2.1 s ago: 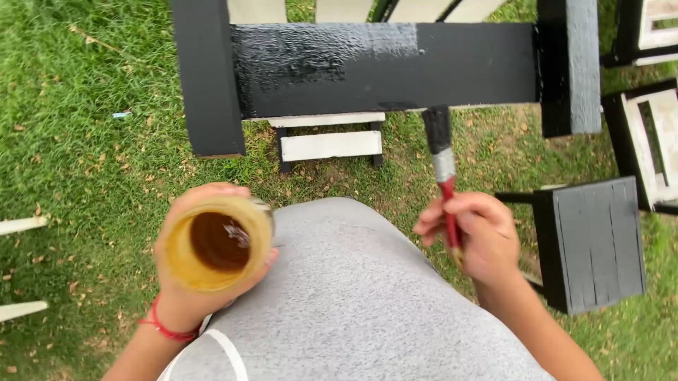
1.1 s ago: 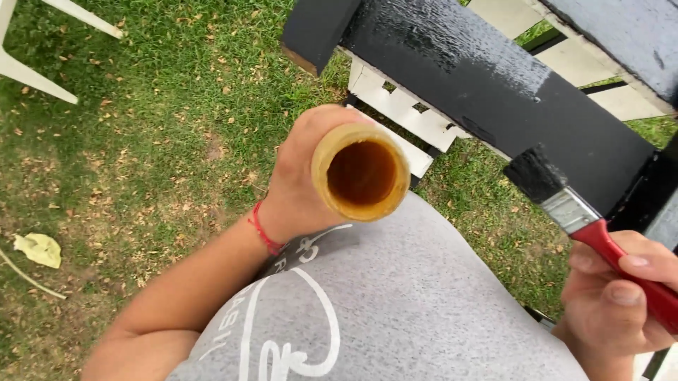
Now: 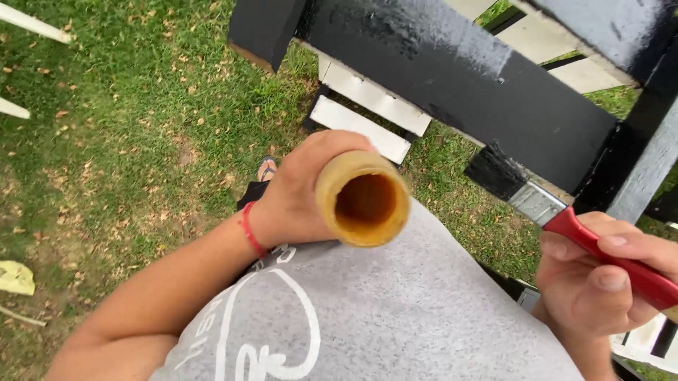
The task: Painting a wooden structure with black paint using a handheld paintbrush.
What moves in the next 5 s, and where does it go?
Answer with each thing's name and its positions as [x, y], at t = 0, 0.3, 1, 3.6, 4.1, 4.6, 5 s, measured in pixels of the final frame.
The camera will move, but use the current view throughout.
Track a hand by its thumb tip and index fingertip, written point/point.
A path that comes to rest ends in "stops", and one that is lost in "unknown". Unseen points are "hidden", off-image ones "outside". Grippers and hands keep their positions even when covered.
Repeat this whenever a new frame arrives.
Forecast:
glass jar of amber varnish: [362, 198] [350, 188] [352, 188] [276, 98] [369, 115] [391, 95] [410, 79]
red-handled paintbrush: [577, 233] [576, 223] [578, 208] hidden hidden hidden [615, 41]
left hand: [382, 222]/[371, 154] [370, 214]/[355, 146] [376, 208]/[365, 145] [284, 90]/[273, 34] [370, 100]/[369, 51] [399, 104]/[391, 38] [412, 108]/[412, 30]
right hand: [611, 268]/[608, 247] [610, 257]/[606, 240] [617, 241]/[613, 226] unknown

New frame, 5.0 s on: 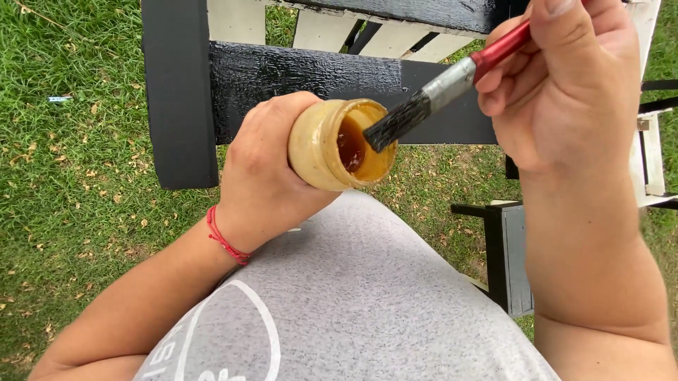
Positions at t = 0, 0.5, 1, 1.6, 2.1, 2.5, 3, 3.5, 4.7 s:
glass jar of amber varnish: [342, 145] [314, 143] [315, 198] [307, 210] [302, 214] [303, 216] [305, 219] [313, 221] [305, 226]
red-handled paintbrush: [482, 64] [500, 33] [495, 66] [499, 50] [426, 55] [412, 53] [462, 67] [460, 60] [495, 64]
left hand: [355, 164]/[324, 109] [335, 165]/[303, 111] [337, 208]/[317, 156] [328, 223]/[309, 164] [326, 225]/[307, 167] [325, 229]/[307, 170] [327, 233]/[313, 174] [334, 233]/[324, 175] [329, 236]/[317, 179]
right hand: outside/[527, 22] outside/[533, 15] [504, 50]/[507, 52] [511, 35]/[522, 47] [454, 43]/[467, 51] [420, 36]/[415, 55] [476, 50]/[485, 65] [483, 44]/[485, 49] [487, 44]/[486, 62]

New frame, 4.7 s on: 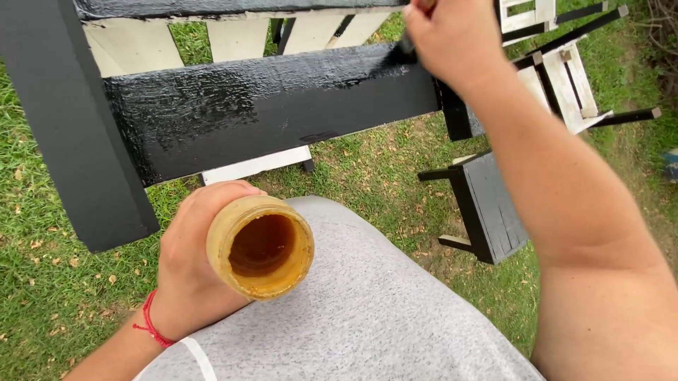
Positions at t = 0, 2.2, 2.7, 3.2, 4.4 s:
red-handled paintbrush: [410, 32] [456, 18] [435, 31] [424, 22] hidden
left hand: [289, 250]/[258, 198] [285, 265]/[257, 210] [288, 263]/[258, 204] [283, 260]/[253, 204] [287, 267]/[255, 206]
right hand: [397, 14]/[402, 32] [477, 4]/[474, 23] [449, 7]/[454, 16] [420, 12]/[425, 21] unknown

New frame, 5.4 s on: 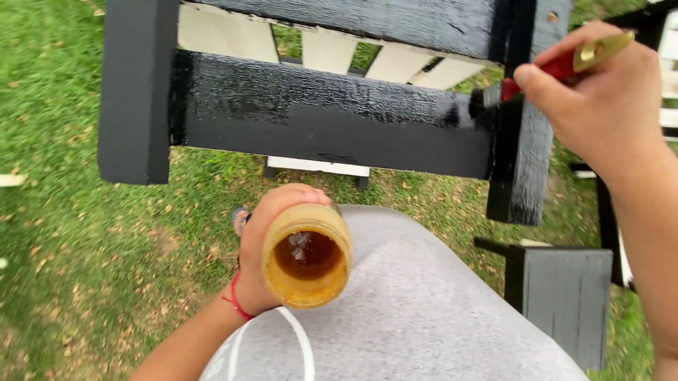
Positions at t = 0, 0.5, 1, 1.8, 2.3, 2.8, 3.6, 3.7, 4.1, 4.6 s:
glass jar of amber varnish: [307, 254] [356, 288] [305, 336] [174, 299] [184, 291] [191, 275] [185, 267] [182, 267] [181, 266] [171, 267]
red-handled paintbrush: [546, 72] [394, 35] [185, 26] [331, 67] [381, 88] [437, 113] [413, 104] [425, 128] [436, 136] [456, 134]
left hand: [327, 262]/[313, 203] [382, 291]/[348, 238] [344, 318]/[294, 283] [200, 298]/[188, 240] [200, 274]/[211, 234] [246, 292]/[223, 219] [241, 290]/[225, 214] [238, 289]/[221, 214] [236, 286]/[222, 214] [230, 288]/[212, 214]
right hand: [524, 63]/[540, 69] [416, 39]/[411, 50] [188, 3]/[183, 24] [337, 48]/[349, 39] unknown

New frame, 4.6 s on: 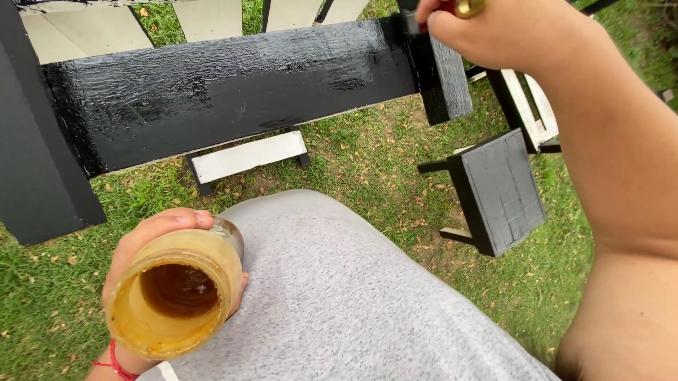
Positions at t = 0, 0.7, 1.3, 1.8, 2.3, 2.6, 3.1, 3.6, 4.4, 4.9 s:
glass jar of amber varnish: [176, 288] [154, 294] [154, 298] [157, 295] [160, 293] [154, 292] [135, 312] [144, 305] [151, 308] [146, 300]
red-handled paintbrush: [386, 50] [407, 40] [399, 41] [397, 33] [326, 25] [381, 39] [290, 33] [280, 41] [50, 16] [215, 19]
left hand: [247, 281]/[191, 218] [229, 291]/[178, 223] [229, 290]/[172, 228] [227, 291]/[174, 225] [223, 286]/[175, 224] [222, 286]/[166, 223] [197, 299]/[138, 240] [175, 298]/[144, 240] [187, 303]/[140, 253] [190, 298]/[140, 240]

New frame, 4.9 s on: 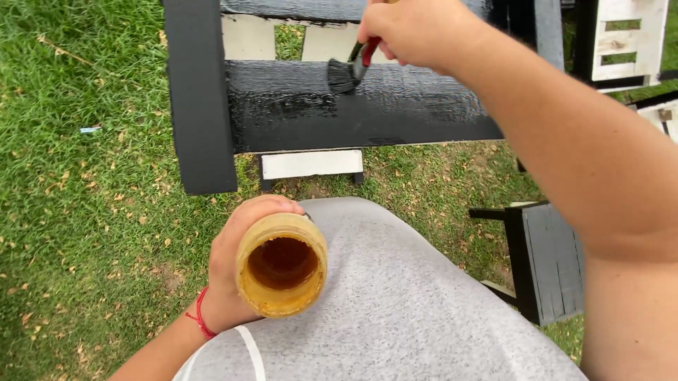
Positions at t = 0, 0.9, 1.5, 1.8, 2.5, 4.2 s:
glass jar of amber varnish: [282, 264] [284, 251] [278, 264] [265, 269] [263, 264] [326, 209]
red-handled paintbrush: [366, 52] [487, 69] [270, 64] [341, 80] [446, 82] [501, 225]
left hand: [311, 272]/[288, 214] [309, 254]/[297, 201] [302, 271]/[282, 213] [293, 270]/[272, 217] [289, 268]/[276, 213] [332, 198]/[302, 164]
right hand: [388, 40]/[370, 49] [486, 62]/[473, 77] [295, 41]/[277, 58] [344, 63]/[335, 84] [454, 69]/[435, 87] [548, 248]/[571, 266]

